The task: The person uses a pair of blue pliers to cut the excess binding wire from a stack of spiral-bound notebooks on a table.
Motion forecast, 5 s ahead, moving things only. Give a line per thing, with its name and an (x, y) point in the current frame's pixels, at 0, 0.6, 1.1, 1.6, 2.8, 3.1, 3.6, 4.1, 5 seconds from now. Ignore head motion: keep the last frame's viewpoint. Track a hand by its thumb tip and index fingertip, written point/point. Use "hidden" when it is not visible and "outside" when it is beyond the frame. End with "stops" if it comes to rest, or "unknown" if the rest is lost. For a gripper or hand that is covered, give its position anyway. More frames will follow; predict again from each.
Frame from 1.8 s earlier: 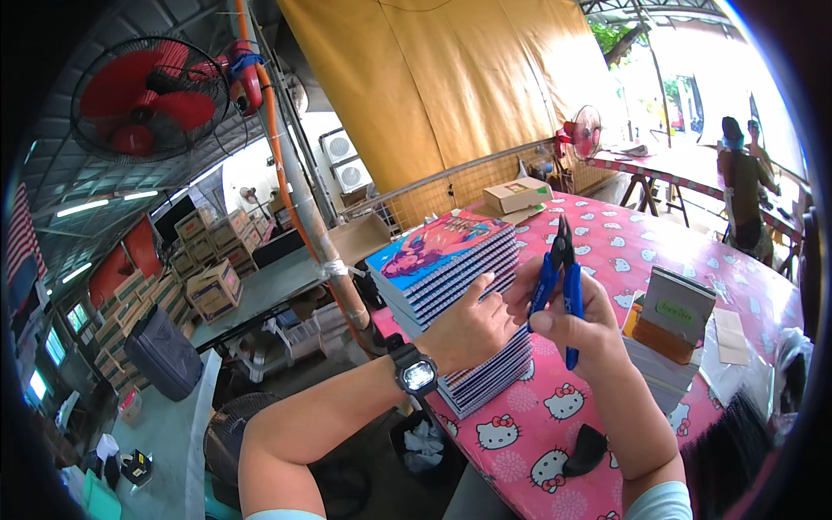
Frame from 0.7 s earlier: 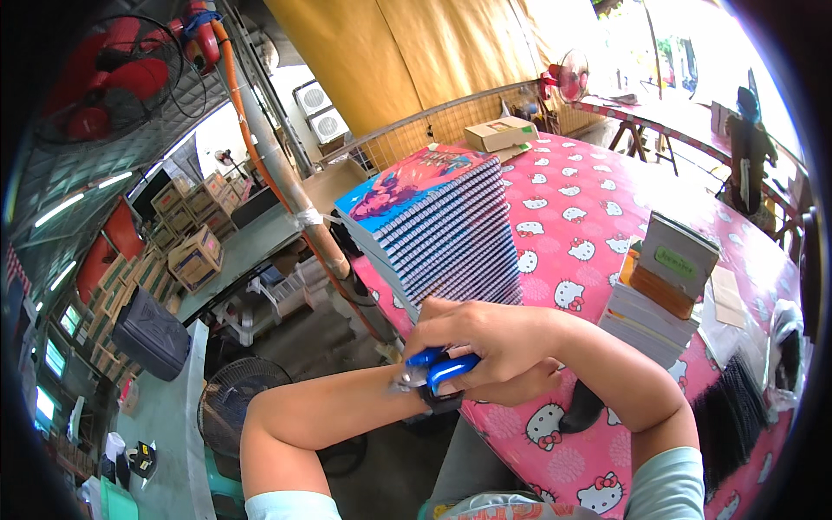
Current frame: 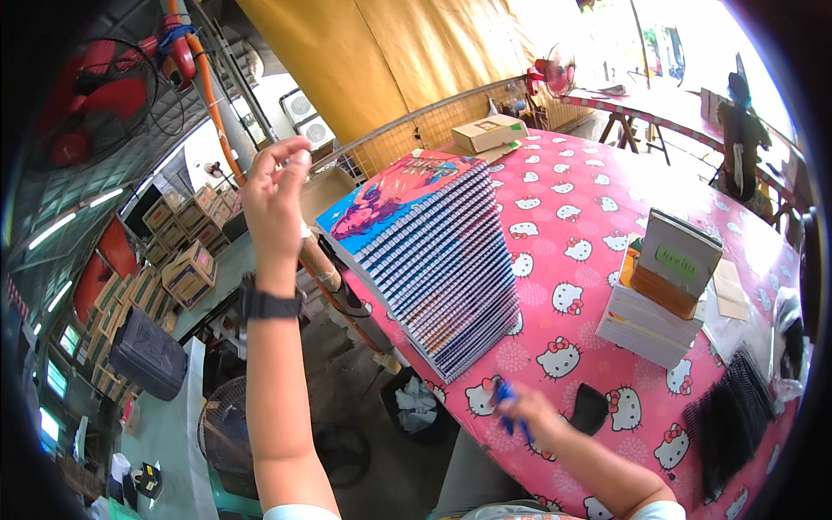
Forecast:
blue-handled cutting pliers: (507, 404) (463, 370) (442, 354) (445, 363) (447, 370) (453, 369) (453, 376) (453, 383) (454, 399)
left hand: (308, 156)/(316, 153) (341, 184)/(353, 191) (342, 183)/(352, 193) (380, 163)/(385, 179) (364, 163)/(370, 171) (371, 163)/(371, 168) (375, 164)/(374, 172) (375, 167)/(378, 174) (380, 169)/(380, 176)
right hand: (510, 399)/(499, 389) (464, 384)/(460, 346) (445, 367)/(438, 340) (444, 374)/(439, 340) (447, 388)/(444, 357) (455, 386)/(450, 351) (451, 388)/(448, 359) (447, 385)/(441, 374) (453, 400)/(445, 384)

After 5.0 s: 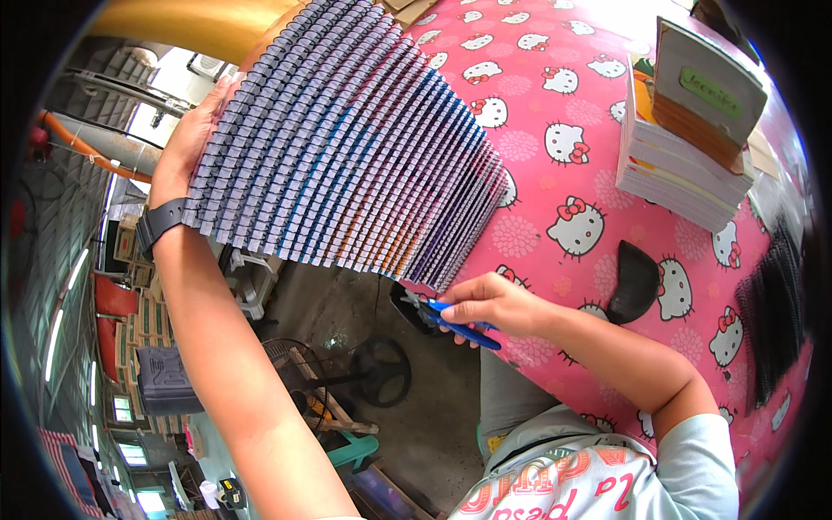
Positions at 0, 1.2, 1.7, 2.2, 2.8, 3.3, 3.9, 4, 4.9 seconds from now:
blue-handled cutting pliers: (452, 320) (446, 286) (444, 289) (457, 293) (451, 291) (452, 290) (456, 288) (460, 292) (463, 295)
left hand: (232, 75)/(250, 82) (226, 77)/(250, 87) (227, 76)/(254, 89) (247, 76)/(256, 103) (230, 86)/(248, 116) (226, 85)/(239, 116) stops
right hand: (451, 324)/(436, 303) (455, 304)/(439, 272) (447, 304)/(440, 290) (454, 309)/(447, 281) (457, 309)/(442, 273) (453, 304)/(443, 284) (466, 307)/(447, 277) stops

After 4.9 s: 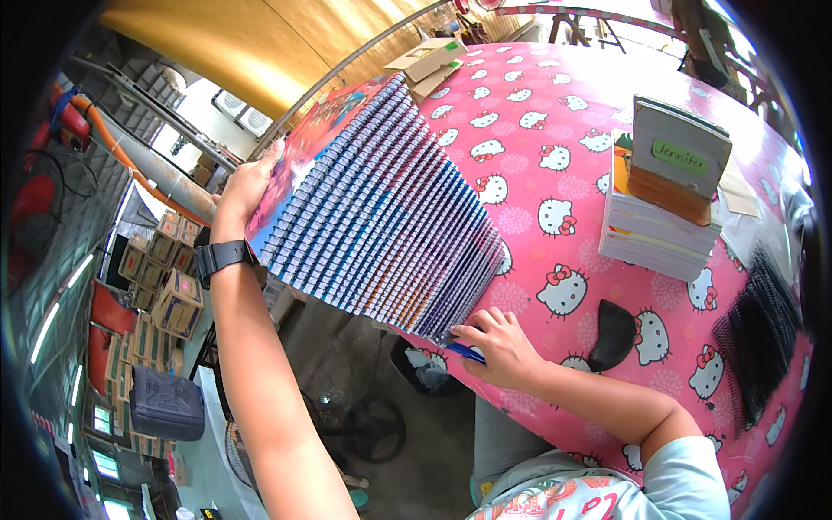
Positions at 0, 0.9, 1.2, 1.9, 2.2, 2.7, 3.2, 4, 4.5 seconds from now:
left hand: (271, 141)/(275, 166) (268, 141)/(275, 167) (268, 140)/(278, 170) (270, 136)/(288, 164) (273, 135)/(292, 160) (279, 134)/(295, 152) (289, 132)/(305, 144) (278, 131)/(302, 145) (284, 129)/(296, 143)
right hand: (465, 363)/(454, 335) (471, 359)/(460, 343) (474, 365)/(462, 337) (474, 366)/(465, 341) (475, 366)/(464, 343) (477, 368)/(468, 342) (478, 366)/(469, 342) (474, 355)/(477, 354) (484, 365)/(477, 340)

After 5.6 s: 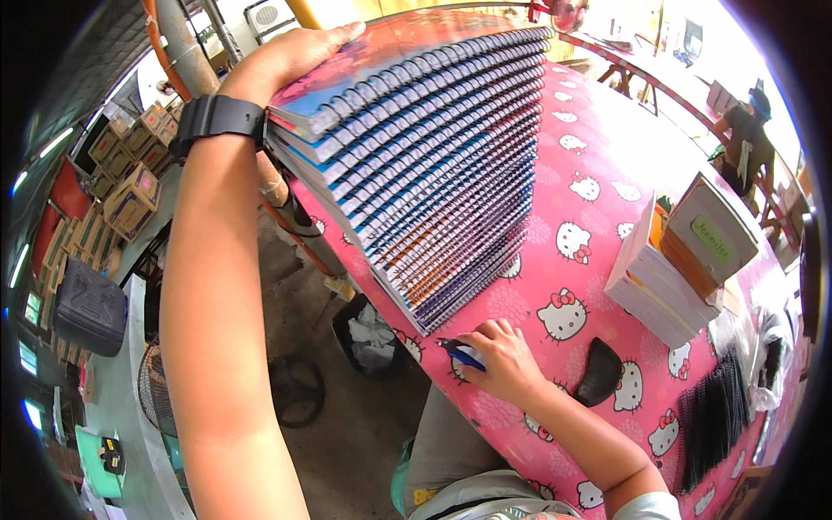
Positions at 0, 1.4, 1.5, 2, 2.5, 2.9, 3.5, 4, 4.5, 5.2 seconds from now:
blue-handled cutting pliers: (463, 354) (529, 329) (561, 327) (574, 334) (574, 334) (574, 334) (574, 334) (574, 334) (576, 335) (570, 332)
stack of spiral-bound notebooks: (422, 166) (422, 166) (422, 166) (439, 173) (451, 179) (447, 174) (422, 173) (427, 172) (433, 175) (413, 180)
curved black plastic piece: (599, 372) (599, 372) (599, 372) (599, 372) (599, 372) (599, 372) (599, 372) (599, 372) (589, 375) (639, 333)
left hand: (370, 27)/(369, 54) (258, 1)/(294, 20) (237, 103)/(284, 99) (389, 237)/(405, 236) (421, 305)/(429, 286) (350, 223)/(377, 233) (358, 323)/(400, 319) (379, 349)/(388, 337) (421, 347)/(421, 334) (446, 345)/(426, 339)
right hand: (466, 366)/(465, 337) (523, 344)/(532, 316) (554, 343)/(567, 313) (504, 269)/(514, 266) (502, 222)/(489, 231) (527, 295)/(513, 285) (498, 211)/(478, 219) (580, 413)/(596, 377) (569, 334)/(577, 308) (556, 358)/(585, 321)

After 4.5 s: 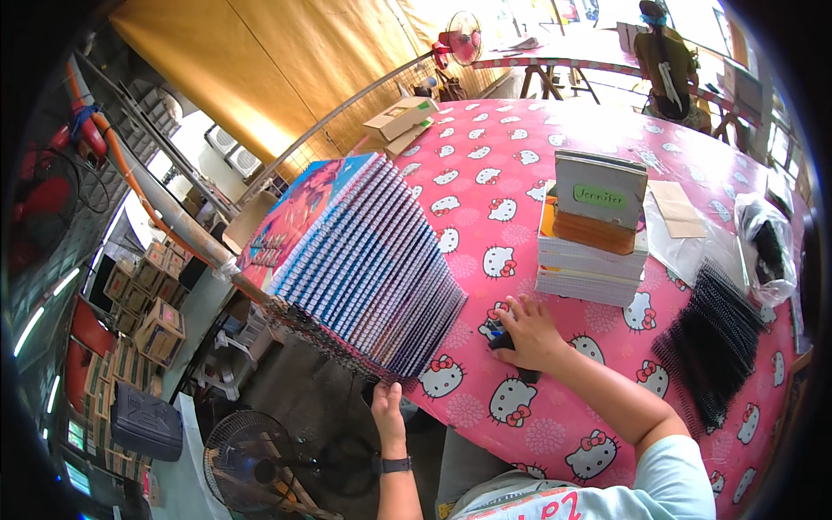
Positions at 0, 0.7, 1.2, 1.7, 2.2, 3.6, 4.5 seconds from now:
blue-handled cutting pliers: (499, 337) (506, 336) (476, 284) (325, 302) (331, 307) (355, 322) (363, 325)
curved black plastic piece: (532, 364) (576, 310) (546, 334) stops
left hand: (393, 386)/(395, 377) (421, 381)/(405, 381) (299, 377)/(285, 335) (278, 314)/(285, 297) (280, 318)/(290, 303) (272, 321)/(295, 325) (313, 340)/(316, 330)
right hand: (508, 338)/(504, 315) (513, 360)/(529, 321) (489, 279)/(473, 284) (360, 309)/(357, 265) (366, 310)/(371, 275) (385, 330)/(390, 299) (393, 347)/(399, 316)

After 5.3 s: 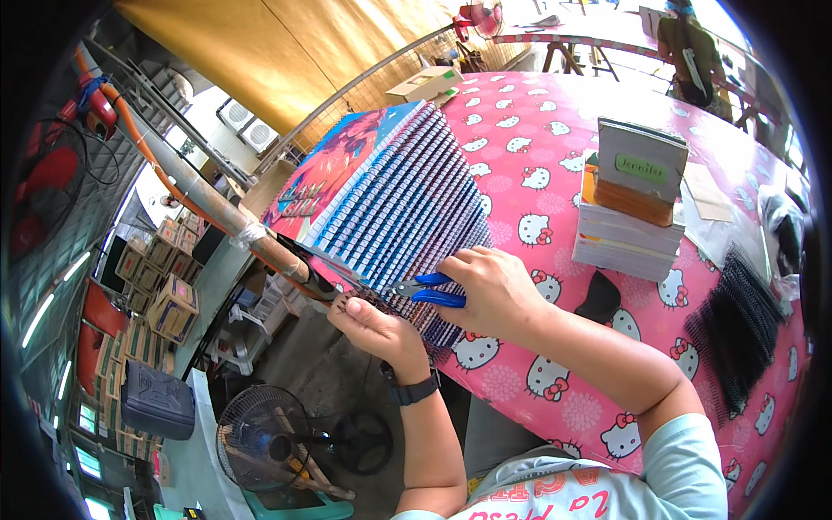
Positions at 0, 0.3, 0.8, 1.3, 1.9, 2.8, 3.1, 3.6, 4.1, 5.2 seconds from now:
blue-handled cutting pliers: (426, 290) (417, 291) (420, 299) (427, 306) (434, 306) (438, 309) (441, 316) (447, 315) (444, 322) (452, 327)
left hand: (348, 302)/(357, 295) (347, 303)/(356, 296) (344, 304)/(356, 300) (341, 304)/(355, 303) (382, 334)/(371, 305) (376, 317)/(379, 311) (377, 318)/(379, 312) (375, 317)/(376, 312) (373, 317)/(374, 312) (380, 329)/(398, 323)
right hand: (448, 315)/(448, 273) (441, 312)/(446, 273) (448, 324)/(442, 279) (450, 326)/(450, 294) (457, 327)/(460, 290) (454, 323)/(466, 296) (461, 337)/(463, 304) (466, 334)/(466, 303) (461, 334)/(466, 306) (474, 347)/(476, 321)

